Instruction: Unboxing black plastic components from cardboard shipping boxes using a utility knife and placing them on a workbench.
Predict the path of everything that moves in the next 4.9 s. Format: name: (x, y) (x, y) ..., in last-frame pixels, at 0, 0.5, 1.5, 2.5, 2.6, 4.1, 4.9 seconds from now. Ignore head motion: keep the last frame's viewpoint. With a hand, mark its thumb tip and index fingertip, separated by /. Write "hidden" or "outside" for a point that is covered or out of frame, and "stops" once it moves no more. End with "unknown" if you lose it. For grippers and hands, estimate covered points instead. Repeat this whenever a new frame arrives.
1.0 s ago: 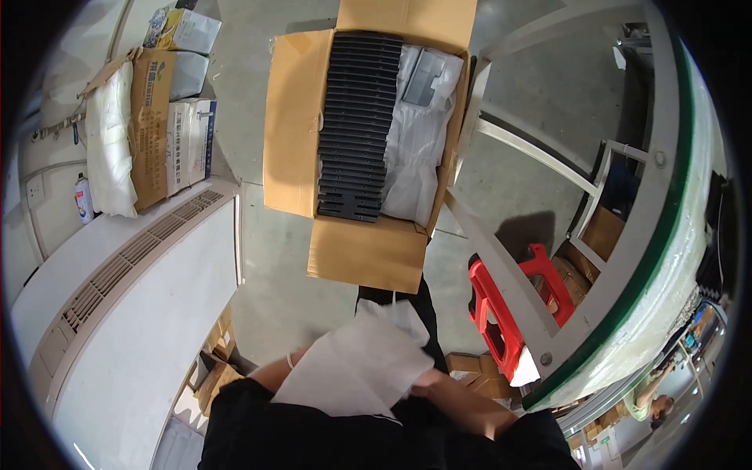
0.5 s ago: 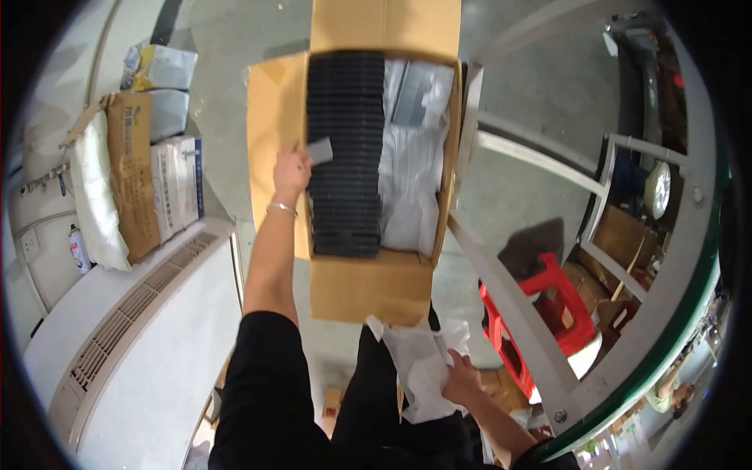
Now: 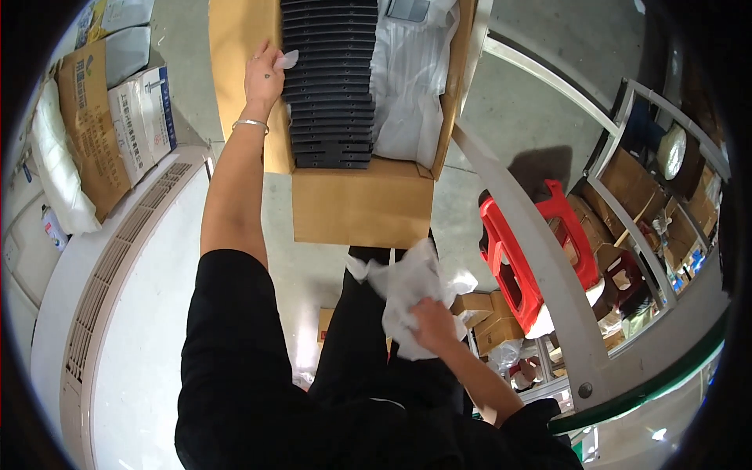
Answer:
white foam wrapping sheet: (414, 294) (426, 313) (509, 359) hidden hidden hidden hidden
small translucent white scrap: (287, 60) (279, 77) hidden hidden hidden hidden hidden
red plastic stool with white padded seat: (541, 264) (541, 264) (541, 264) (535, 272) (529, 285) hidden hidden
left hand: (282, 58)/(278, 54) (259, 85)/(257, 85) (518, 337)/(522, 331) (632, 354)/(644, 349) (632, 349)/(643, 344) (640, 338)/(649, 330) unknown
right hand: (417, 332)/(411, 311) (431, 324)/(437, 305) (519, 360)/(541, 333) (540, 290)/(541, 296) (527, 293)/(530, 299) (587, 309)/(584, 297) (683, 339)/(690, 328)

